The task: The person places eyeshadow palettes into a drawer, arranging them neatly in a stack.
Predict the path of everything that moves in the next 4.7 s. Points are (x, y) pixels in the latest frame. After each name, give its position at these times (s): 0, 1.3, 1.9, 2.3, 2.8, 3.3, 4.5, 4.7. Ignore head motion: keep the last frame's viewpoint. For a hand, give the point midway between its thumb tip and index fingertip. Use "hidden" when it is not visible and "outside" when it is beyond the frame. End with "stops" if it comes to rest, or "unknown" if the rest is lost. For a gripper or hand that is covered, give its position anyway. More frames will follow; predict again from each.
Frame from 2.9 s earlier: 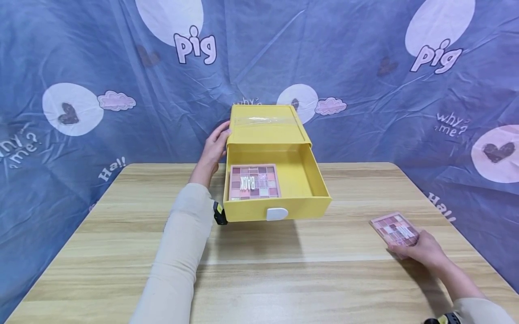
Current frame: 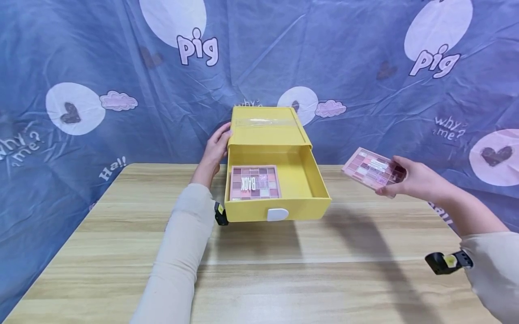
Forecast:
pink eyeshadow palette: (373, 171) (331, 149) (300, 152) (286, 156) (270, 167) (261, 175) (255, 180) (255, 180)
right hand: (393, 175) (351, 151) (320, 152) (305, 155) (287, 167) (277, 175) (269, 182) (270, 174)

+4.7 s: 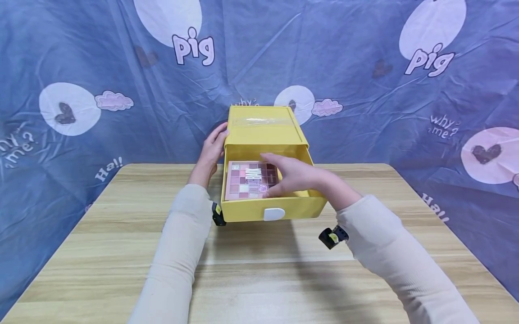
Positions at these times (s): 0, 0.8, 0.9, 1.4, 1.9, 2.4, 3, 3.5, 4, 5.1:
pink eyeshadow palette: (252, 180) (252, 180) (252, 180) (252, 180) (252, 180) (252, 180) (252, 180) (251, 172) (250, 163) (249, 149)
yellow drawer with white handle: (273, 187) (273, 187) (273, 187) (273, 187) (273, 187) (273, 187) (274, 187) (272, 178) (269, 169) (267, 154)
right hand: (267, 174) (287, 160) (293, 164) (317, 195) (297, 230) (273, 230) (275, 224) (273, 213) (269, 199) (268, 177)

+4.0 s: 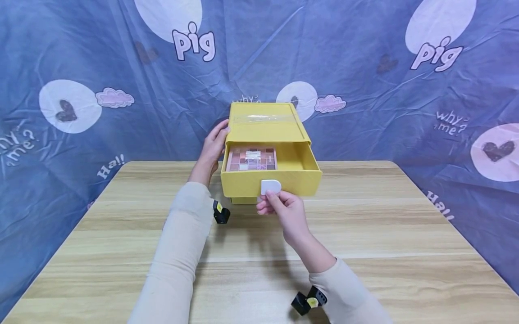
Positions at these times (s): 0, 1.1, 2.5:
pink eyeshadow palette: (251, 160) (251, 146) hidden
yellow drawer with white handle: (271, 167) (268, 152) (268, 151)
right hand: (271, 197) (270, 175) (268, 163)

